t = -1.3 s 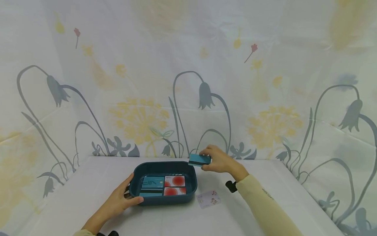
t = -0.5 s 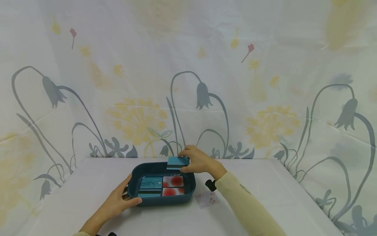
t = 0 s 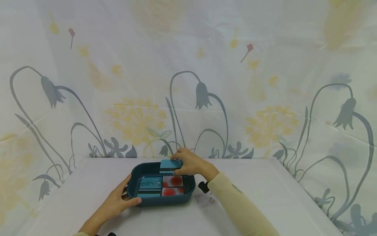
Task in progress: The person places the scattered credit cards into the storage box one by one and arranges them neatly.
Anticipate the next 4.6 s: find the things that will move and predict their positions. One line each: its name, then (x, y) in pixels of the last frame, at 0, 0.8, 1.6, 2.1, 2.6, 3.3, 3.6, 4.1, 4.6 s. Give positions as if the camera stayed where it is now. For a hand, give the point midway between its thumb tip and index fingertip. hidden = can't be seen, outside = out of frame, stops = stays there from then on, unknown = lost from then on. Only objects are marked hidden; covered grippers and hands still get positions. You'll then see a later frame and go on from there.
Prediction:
teal credit card with black stripe: (171, 166) (161, 167) (155, 169) (153, 174) (152, 178) (151, 180) stops
right hand: (174, 166) (164, 166) (158, 169) (157, 174) (156, 179) (156, 181) stops

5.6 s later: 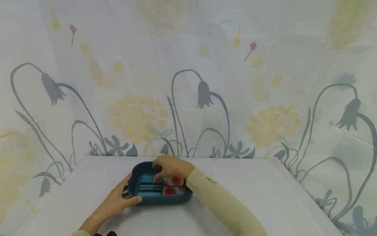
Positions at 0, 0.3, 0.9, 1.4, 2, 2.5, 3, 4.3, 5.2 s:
right hand: (156, 174) (158, 169) (170, 170) (184, 173) (199, 177) (205, 185) (210, 196) (212, 194) (212, 194)

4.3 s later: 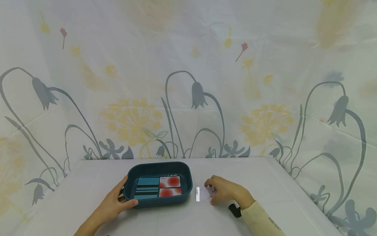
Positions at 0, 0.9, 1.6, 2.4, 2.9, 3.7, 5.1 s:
pale pink floral credit card: (206, 194) (206, 194) (206, 192) (206, 190) (207, 185) (200, 170) (179, 171)
right hand: (209, 194) (209, 194) (210, 193) (211, 192) (210, 185) (203, 171) (182, 172)

